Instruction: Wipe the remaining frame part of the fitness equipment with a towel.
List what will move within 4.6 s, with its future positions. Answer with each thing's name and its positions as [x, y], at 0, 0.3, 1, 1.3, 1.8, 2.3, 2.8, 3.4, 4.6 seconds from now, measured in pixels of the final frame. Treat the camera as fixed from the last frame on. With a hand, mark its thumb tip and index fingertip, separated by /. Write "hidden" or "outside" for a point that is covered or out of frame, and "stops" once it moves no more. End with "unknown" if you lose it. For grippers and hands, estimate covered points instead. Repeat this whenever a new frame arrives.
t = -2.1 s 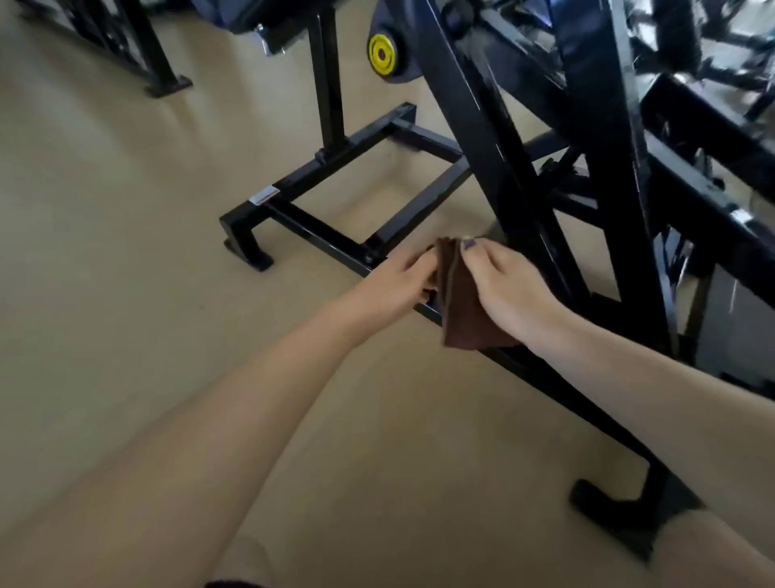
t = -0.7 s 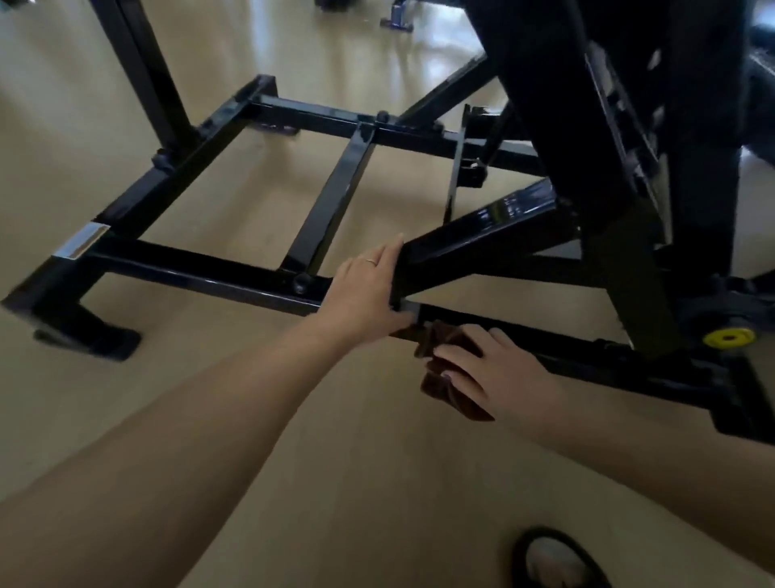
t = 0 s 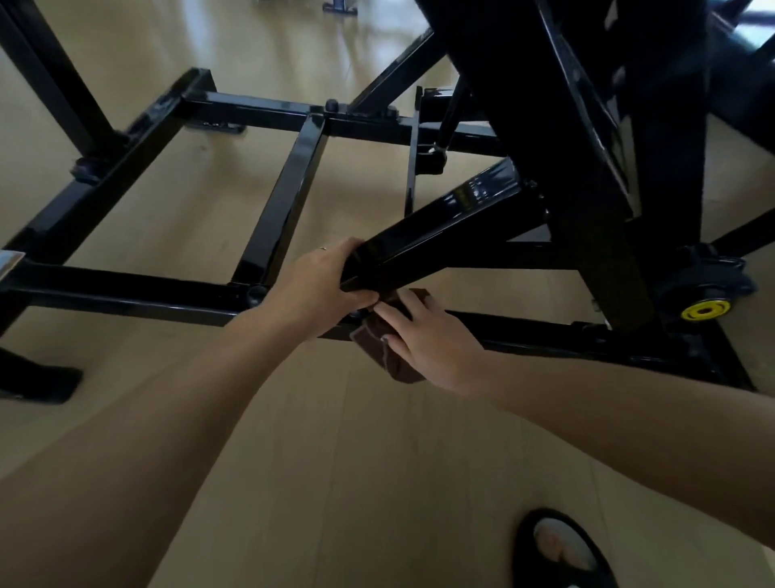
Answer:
brown towel: [387, 342] [475, 340] [399, 343] [515, 353] [384, 343] [533, 361] [463, 285] [470, 274] [417, 333]
left hand: [374, 295]/[371, 247] [383, 296]/[373, 251] [393, 292]/[376, 254] [389, 290]/[377, 252] [390, 290]/[374, 250] [386, 290]/[374, 250] [386, 289]/[375, 252] [389, 290]/[375, 255] [377, 291]/[373, 245]
right hand: [387, 333]/[380, 301] [478, 336]/[480, 308] [400, 336]/[386, 309] [521, 342]/[513, 315] [381, 328]/[376, 310] [536, 350]/[530, 325] [474, 264]/[471, 246] [498, 242]/[507, 230] [420, 324]/[414, 298]

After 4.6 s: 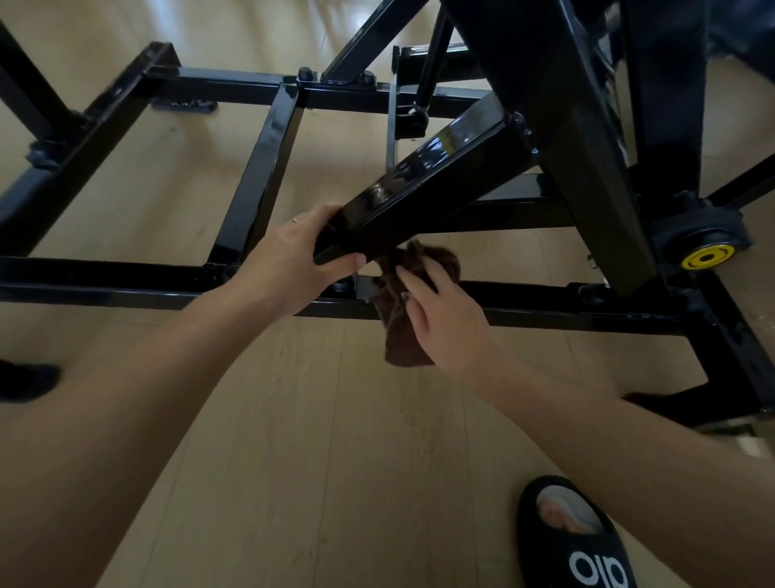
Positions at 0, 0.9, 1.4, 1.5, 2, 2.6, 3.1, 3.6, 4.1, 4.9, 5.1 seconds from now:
brown towel: [406, 303] [415, 186] [322, 240] [364, 136] [436, 167] [292, 270] [340, 259] [325, 271] [278, 282] [264, 306] [206, 343]
left hand: [358, 259]/[352, 211] [298, 190]/[291, 139] [276, 157]/[297, 170] [276, 130]/[300, 135] [421, 121]/[414, 106] [287, 237]/[301, 231] [331, 210]/[341, 201] [315, 229]/[321, 220] [272, 255]/[276, 246] [269, 315]/[262, 276] [199, 319]/[199, 310]
right hand: [407, 293]/[400, 267] [411, 188]/[410, 141] [322, 209]/[311, 155] [349, 152]/[341, 69] [427, 243]/[448, 155] [331, 187]/[340, 183] [322, 151]/[359, 180] [310, 189]/[340, 200] [305, 240]/[303, 230] [312, 238]/[311, 230] [275, 232]/[252, 208]

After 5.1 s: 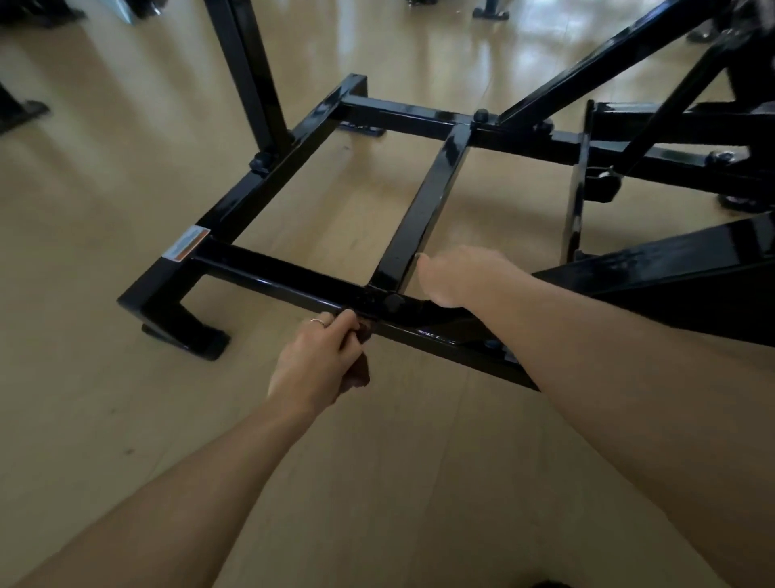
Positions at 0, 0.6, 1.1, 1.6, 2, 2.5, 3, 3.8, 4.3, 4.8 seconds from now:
brown towel: [356, 361] [360, 280] [385, 289] [366, 301] [402, 259] [359, 259] [393, 213] [396, 205] [389, 214] [313, 274]
left hand: [356, 338]/[357, 330] [369, 243]/[366, 235] [391, 260]/[393, 261] [364, 324]/[374, 294] [407, 234]/[405, 238] [352, 221]/[362, 205] [320, 237]/[326, 239] [318, 237]/[318, 253] [322, 238]/[316, 256] [212, 265]/[198, 237]
right hand: [438, 273]/[419, 245] [402, 274]/[406, 270] [402, 278]/[404, 282] [414, 265]/[419, 244] [410, 231]/[408, 262] [338, 268]/[365, 239] [386, 214]/[407, 202] [391, 210]/[409, 191] [385, 216]/[403, 199] [307, 279]/[325, 265]

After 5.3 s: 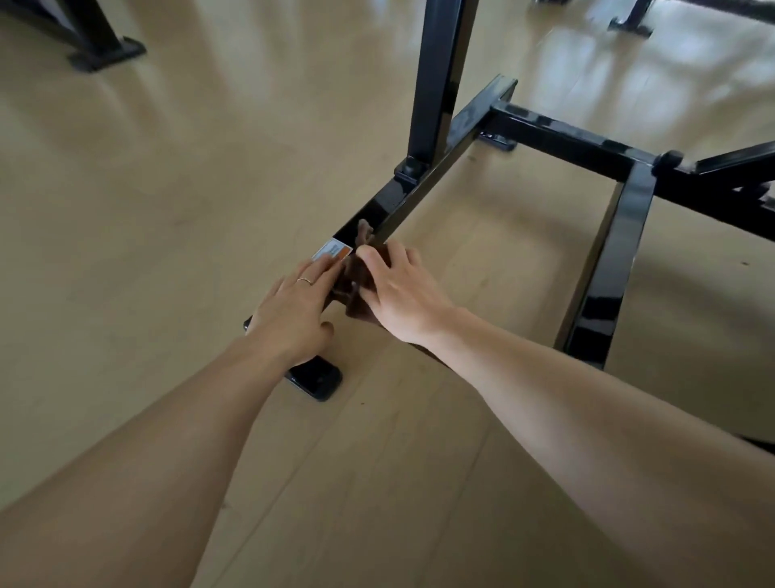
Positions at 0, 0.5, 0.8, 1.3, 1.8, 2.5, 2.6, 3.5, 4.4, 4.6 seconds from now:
brown towel: [358, 279] [492, 355] [409, 313] [300, 243] [243, 315] [253, 302] [267, 297] [297, 253] [253, 310] [282, 302]
left hand: [325, 324]/[339, 254] [314, 310]/[277, 267] [268, 277]/[283, 302] [249, 276]/[278, 281] [210, 319]/[261, 318] [213, 309]/[263, 321] [213, 296]/[259, 310] [236, 264]/[267, 279] [205, 295]/[255, 317] [219, 295]/[261, 316]
right hand: [360, 288]/[362, 250] [507, 403]/[499, 348] [417, 349]/[408, 305] [299, 260]/[303, 231] [252, 329]/[241, 297] [255, 317]/[255, 288] [278, 298]/[272, 274] [310, 272]/[305, 245] [238, 361]/[243, 312] [267, 328]/[288, 298]

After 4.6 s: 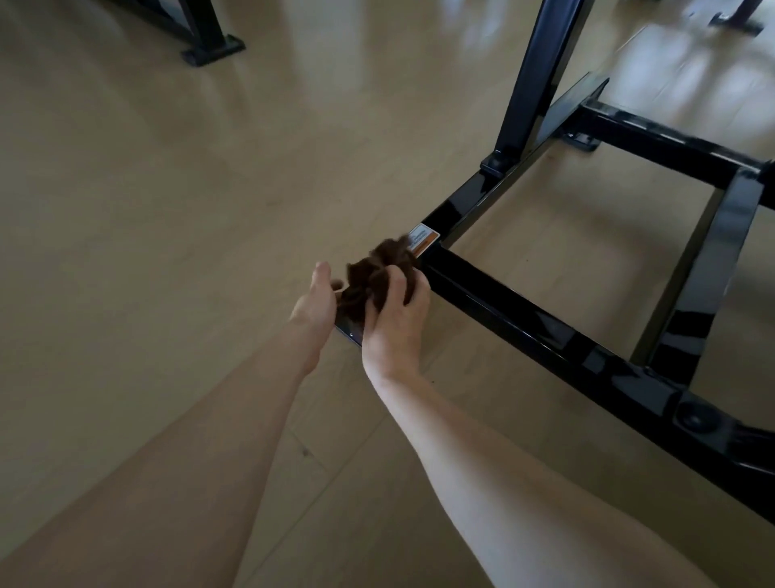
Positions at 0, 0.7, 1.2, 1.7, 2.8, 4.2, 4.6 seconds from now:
brown towel: [378, 276] [403, 348] [616, 291] outside hidden hidden hidden
left hand: [325, 264]/[354, 289] [365, 279]/[366, 298] [639, 299]/[574, 223] outside unknown
right hand: [364, 299]/[383, 273] [404, 320]/[414, 315] [620, 221]/[565, 253] unknown

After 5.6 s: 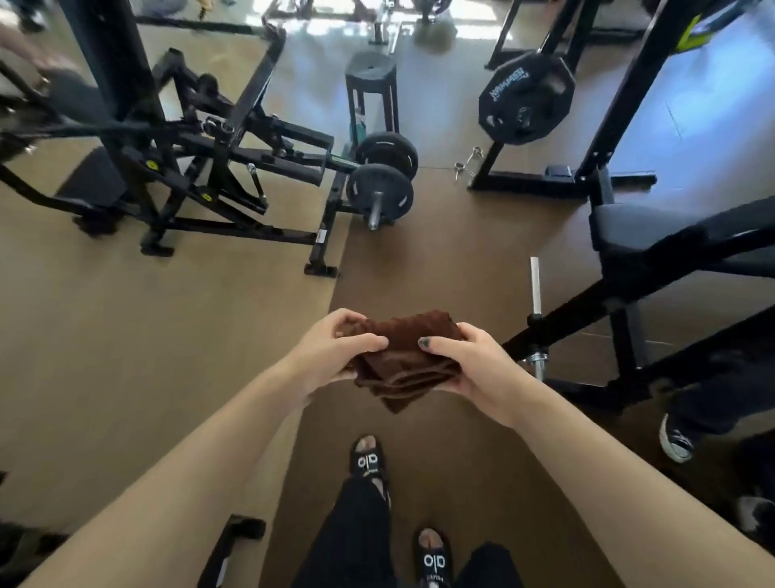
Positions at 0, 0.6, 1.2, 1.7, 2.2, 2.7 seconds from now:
brown towel: [404, 356] [411, 114] [439, 27] [424, 5] [389, 6] [369, 55]
left hand: [384, 342]/[374, 329] [407, 99]/[394, 99] [433, 19]/[421, 25] outside/[407, 8] [386, 1]/[377, 6] [365, 52]/[352, 58]
right hand: [422, 343]/[424, 335] [423, 101]/[431, 108] [447, 17]/[451, 20] outside/[430, 1] [391, 3]/[391, 5] [373, 51]/[376, 56]

